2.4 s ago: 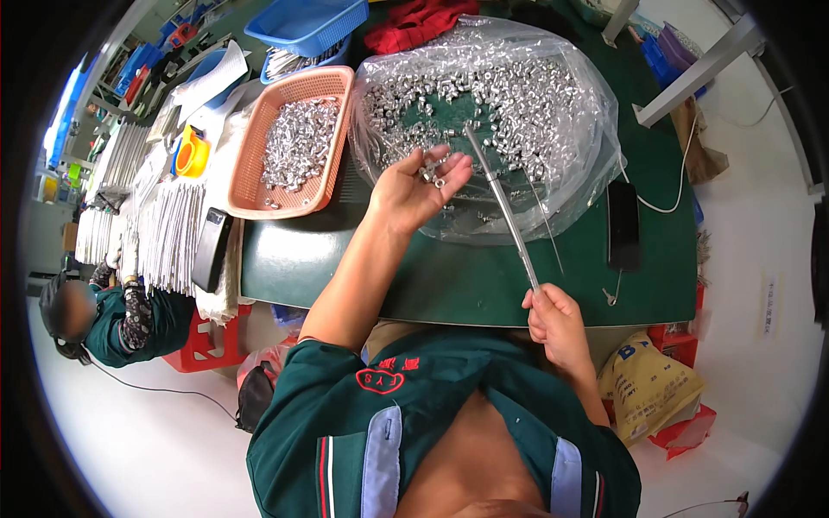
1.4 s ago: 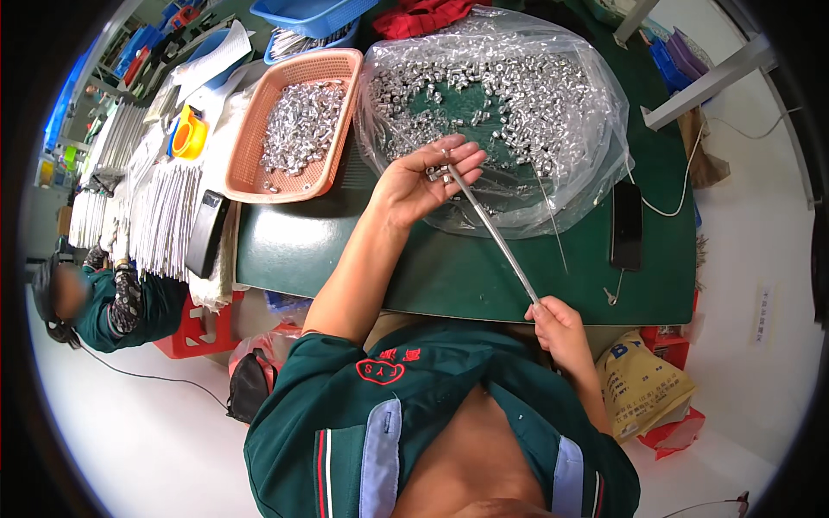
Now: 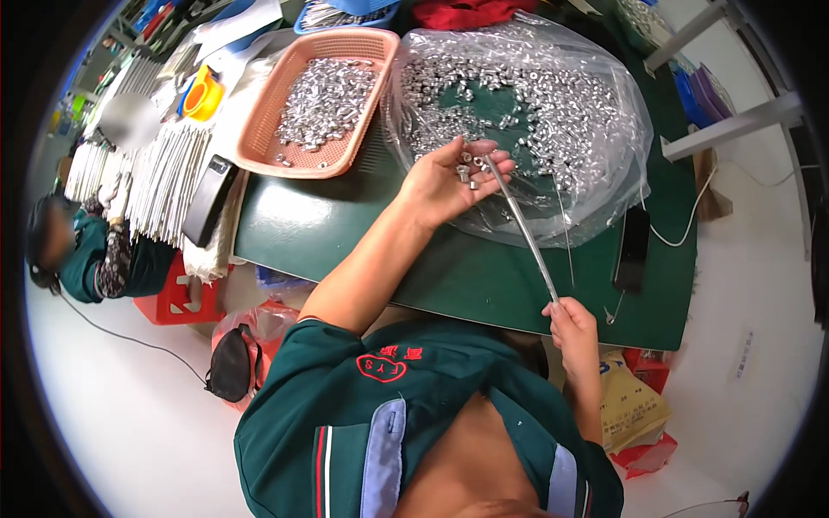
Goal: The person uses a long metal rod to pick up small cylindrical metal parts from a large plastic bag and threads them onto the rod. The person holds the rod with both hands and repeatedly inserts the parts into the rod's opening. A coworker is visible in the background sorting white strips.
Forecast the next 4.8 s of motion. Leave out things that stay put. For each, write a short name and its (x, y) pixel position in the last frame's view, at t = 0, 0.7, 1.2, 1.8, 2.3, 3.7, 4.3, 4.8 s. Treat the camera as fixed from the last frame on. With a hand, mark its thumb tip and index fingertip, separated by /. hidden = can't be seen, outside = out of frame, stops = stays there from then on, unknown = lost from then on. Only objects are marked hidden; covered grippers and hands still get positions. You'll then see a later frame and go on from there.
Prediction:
handful of small metal parts: (469, 170) (466, 174) (464, 179) (475, 190) (459, 177) (464, 179) (475, 195) (461, 177)
left hand: (459, 136)/(492, 147) (469, 145)/(491, 142) (471, 151)/(487, 149) (472, 145)/(503, 160) (471, 154)/(486, 140) (466, 147)/(497, 148) (483, 157)/(504, 165) (457, 136)/(489, 138)

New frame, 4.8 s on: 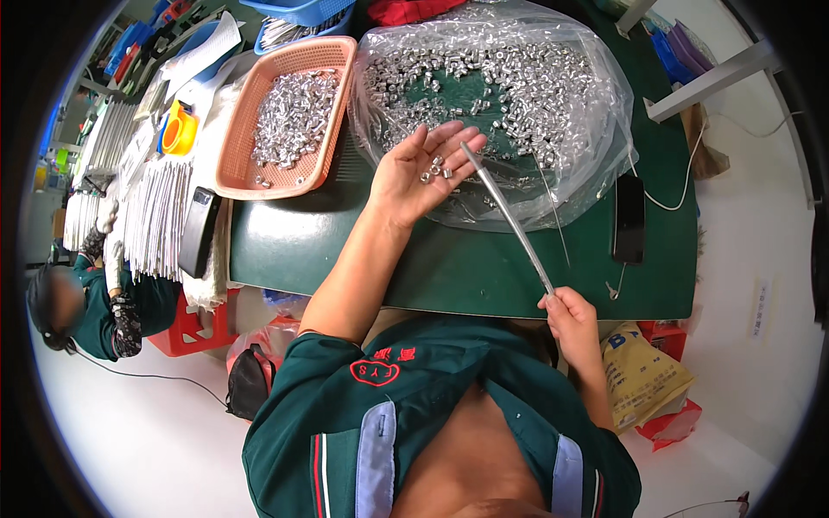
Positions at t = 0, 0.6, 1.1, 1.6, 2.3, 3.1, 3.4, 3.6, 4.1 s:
long metal rod: (510, 219) (494, 233) (491, 225) (507, 216) (498, 222) (519, 222) (518, 219) (520, 219) (518, 212)
handful of small metal parts: (437, 170) (426, 170) (432, 177) (443, 168) (442, 176) (446, 160) (449, 159) (449, 162) (462, 173)
left hand: (425, 129)/(460, 126) (439, 156)/(448, 117) (438, 145)/(449, 135) (431, 132)/(467, 131) (443, 137)/(470, 131) (454, 144)/(453, 112) (454, 142)/(458, 111) (458, 141)/(465, 113) (461, 135)/(480, 141)
right hand: (550, 299)/(543, 307) (541, 310)/(537, 316) (533, 303)/(528, 313) (546, 297)/(539, 306) (536, 294)/(532, 303) (552, 294)/(547, 304) (553, 294)/(548, 304) (554, 294)/(549, 304) (549, 289)/(544, 300)

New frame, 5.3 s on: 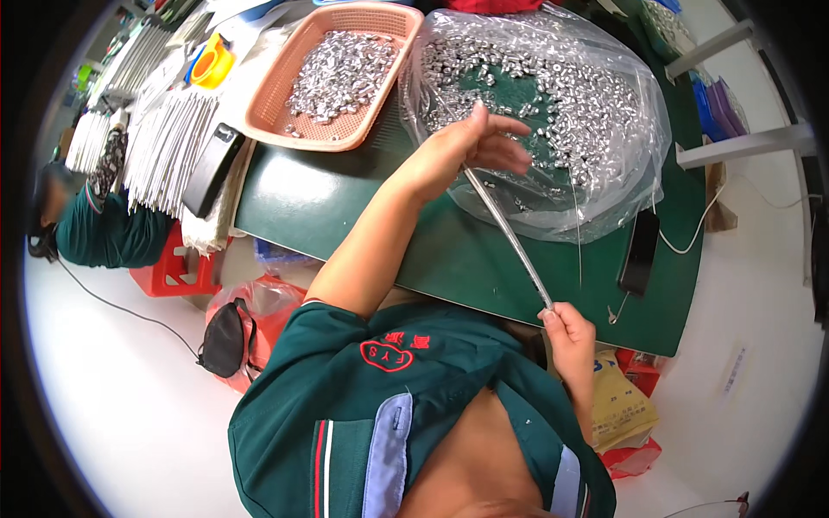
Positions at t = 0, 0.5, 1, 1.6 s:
long metal rod: (510, 237) (500, 225) (502, 230) (501, 220)
left hand: (480, 102)/(525, 134) (433, 91)/(488, 103) (437, 88)/(494, 104) (428, 88)/(493, 91)
right hand: (548, 314)/(546, 316) (543, 305)/(540, 307) (548, 308)/(548, 309) (533, 304)/(525, 311)

